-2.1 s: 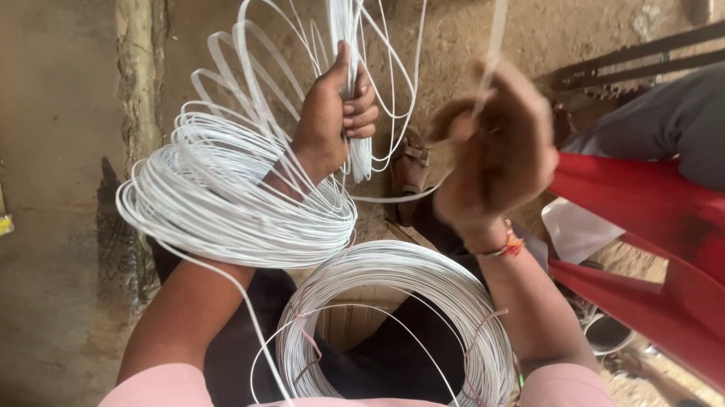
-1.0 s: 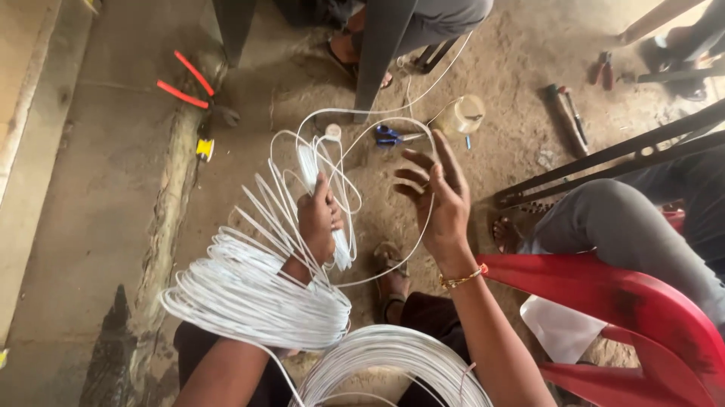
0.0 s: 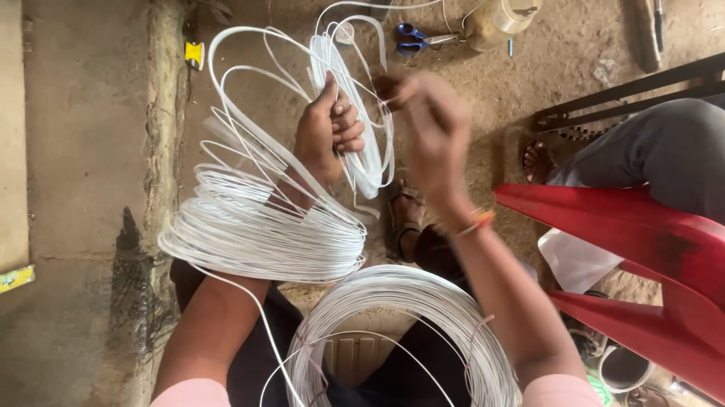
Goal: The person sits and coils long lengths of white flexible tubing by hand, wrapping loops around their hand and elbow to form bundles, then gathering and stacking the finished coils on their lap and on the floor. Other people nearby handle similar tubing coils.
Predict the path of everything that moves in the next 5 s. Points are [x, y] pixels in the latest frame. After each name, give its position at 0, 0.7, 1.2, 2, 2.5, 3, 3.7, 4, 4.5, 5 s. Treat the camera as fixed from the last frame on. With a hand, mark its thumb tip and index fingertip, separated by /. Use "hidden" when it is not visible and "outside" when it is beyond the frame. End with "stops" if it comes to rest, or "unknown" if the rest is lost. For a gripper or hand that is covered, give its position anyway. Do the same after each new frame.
large loose coil of white tubing: [263, 226] [218, 254] [217, 250] [232, 247] [239, 238] [236, 238] [217, 242] [204, 238] [206, 239] [225, 234]
small coil of white tubing: [346, 113] [375, 159] [378, 171] [358, 120] [381, 138] [371, 147] [407, 134] [412, 139] [407, 135] [388, 150]
left hand: [326, 76]/[333, 112] [360, 172]/[340, 205] [380, 204]/[356, 224] [371, 131]/[364, 117] [379, 139]/[367, 144] [337, 102]/[329, 134] [229, 62]/[261, 90] [207, 51]/[242, 81] [273, 72]/[291, 92] [361, 122]/[391, 119]
right hand: [405, 96]/[393, 97] [449, 53]/[429, 54] [392, 78]/[379, 82] [409, 57]/[396, 51] [384, 102]/[389, 88] [373, 146]/[364, 131] [432, 127]/[435, 116] [459, 132]/[453, 120] [448, 134]/[449, 129] [396, 146]/[399, 147]

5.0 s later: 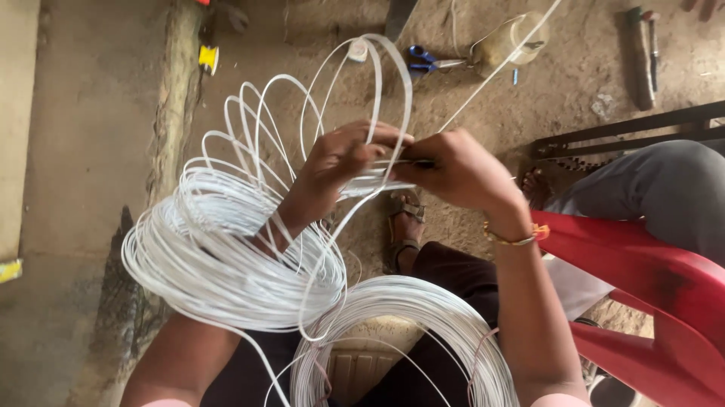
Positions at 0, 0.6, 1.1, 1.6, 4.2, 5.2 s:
large loose coil of white tubing: [232, 254] [225, 252] [230, 250] [224, 270] [220, 263] [219, 257]
small coil of white tubing: [391, 175] [399, 175] [384, 146] [396, 191] [378, 188] [390, 148]
left hand: [371, 154]/[398, 150] [342, 133]/[338, 155] [361, 171]/[374, 168] [378, 201]/[381, 208] [368, 192]/[374, 192] [234, 94]/[241, 114]
right hand: [399, 172]/[402, 173] [398, 192]/[383, 172] [385, 173]/[372, 166] [476, 79]/[494, 43] unknown

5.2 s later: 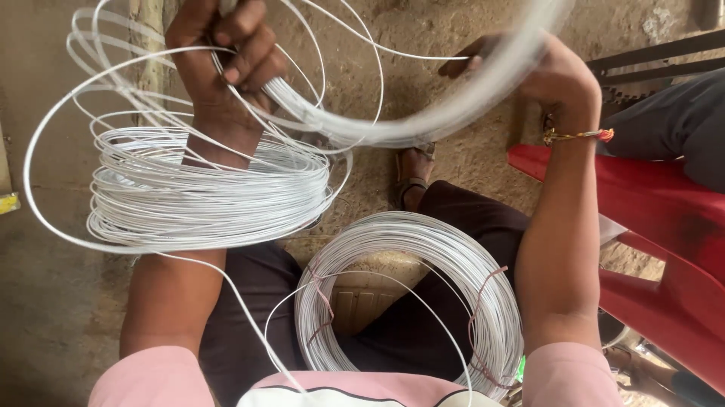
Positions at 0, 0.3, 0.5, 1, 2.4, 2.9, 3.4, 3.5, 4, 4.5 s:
large loose coil of white tubing: [210, 190] [216, 177] [212, 176] [209, 178] [206, 210] [192, 216] [207, 206] [208, 209] [218, 196] [231, 177]
small coil of white tubing: [397, 68] [301, 39] [268, 42] [283, 27] [323, 59] [470, 148] [392, 91] [389, 80] [398, 67] [408, 22]
left hand: outside/[219, 21] outside/[200, 2] outside outside outside/[196, 70] [373, 286]/[339, 297] [420, 135]/[401, 151] [419, 127]/[392, 137] [388, 105]/[377, 116] [420, 51]/[407, 50]
right hand: [475, 65]/[466, 56] [434, 82]/[427, 72] [434, 87]/[429, 76] [481, 111]/[467, 105] [454, 67]/[434, 54] [476, 33]/[466, 24] [592, 14]/outside [594, 7]/outside [496, 28]/[499, 60] [459, 18]/[445, 5]

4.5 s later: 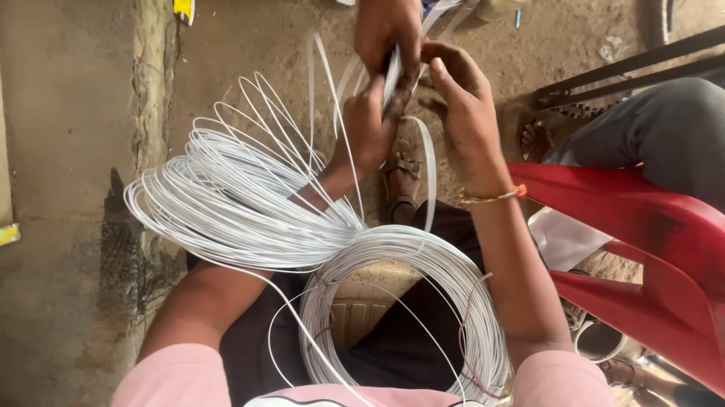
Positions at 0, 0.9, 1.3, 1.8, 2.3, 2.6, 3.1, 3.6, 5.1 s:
large loose coil of white tubing: [240, 206] [260, 195] [261, 187] [251, 184] [275, 173] [288, 168] [270, 165] [272, 162] [280, 152]
white tubing coil with reddish ties: [403, 326] [403, 326] [415, 333] [414, 372] outside outside [355, 348] [365, 323] [330, 309]
left hand: [406, 91]/[395, 90] [392, 38]/[438, 57] [359, 9]/[407, 70] outside/[417, 22] outside outside/[442, 25] outside/[398, 33] outside/[371, 23] outside/[383, 23]
right hand: [437, 65]/[425, 54] [490, 71]/[472, 76] [402, 196]/[399, 193] [447, 270]/[427, 213] [403, 291]/[353, 234] [362, 325]/[311, 272] [315, 293]/[289, 262] [320, 265]/[301, 242] [367, 242]/[349, 214]

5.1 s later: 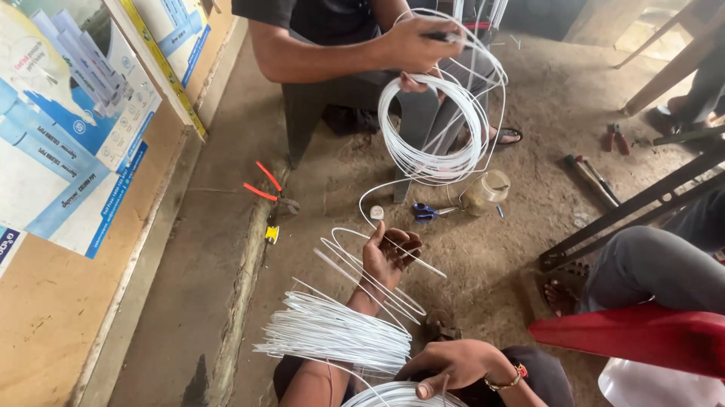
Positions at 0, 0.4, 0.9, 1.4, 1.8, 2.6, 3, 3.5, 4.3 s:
large loose coil of white tubing: [335, 333] [332, 336] [331, 338] [331, 339] [331, 338] [325, 342] [327, 344] [324, 345] [321, 354]
white tubing coil with reddish ties: [402, 399] outside outside outside outside outside outside outside outside
left hand: [377, 222]/[401, 236] [375, 225]/[399, 239] [374, 224]/[398, 239] [373, 223]/[398, 237] [370, 223]/[394, 237] [366, 222]/[391, 238] [365, 223]/[390, 239] [364, 224]/[389, 241] [368, 229]/[388, 252]
right hand: [419, 397]/[398, 382] [408, 400]/[396, 391] [406, 401]/[395, 392] [404, 400]/[397, 393] [408, 400]/[395, 391] [400, 401]/[391, 396] [399, 405]/[393, 401] outside/[388, 403] [394, 401]/outside

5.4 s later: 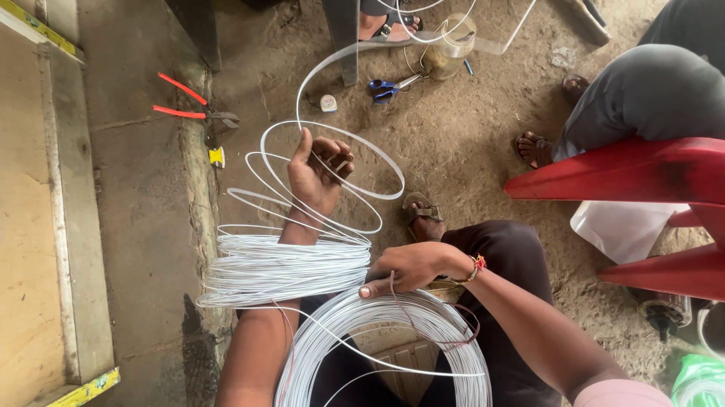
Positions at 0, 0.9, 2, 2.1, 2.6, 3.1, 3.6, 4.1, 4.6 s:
large loose coil of white tubing: [287, 269] [297, 257] [305, 247] [304, 249] [298, 265] [301, 259] stops
white tubing coil with reddish ties: [383, 369] [390, 361] [396, 353] stops
left hand: [299, 130]/[330, 148] [313, 118]/[344, 139] [324, 112]/[354, 131] [318, 115]/[347, 132] [306, 132]/[333, 150] stops
right hand: [363, 295]/[384, 295] [377, 283]/[400, 289] [405, 171]/[398, 172] [402, 78]/[395, 98] [387, 90]/[382, 100] [370, 105]/[367, 120] [349, 123]/[351, 135] [345, 130]/[351, 139] [340, 138]/[347, 144]

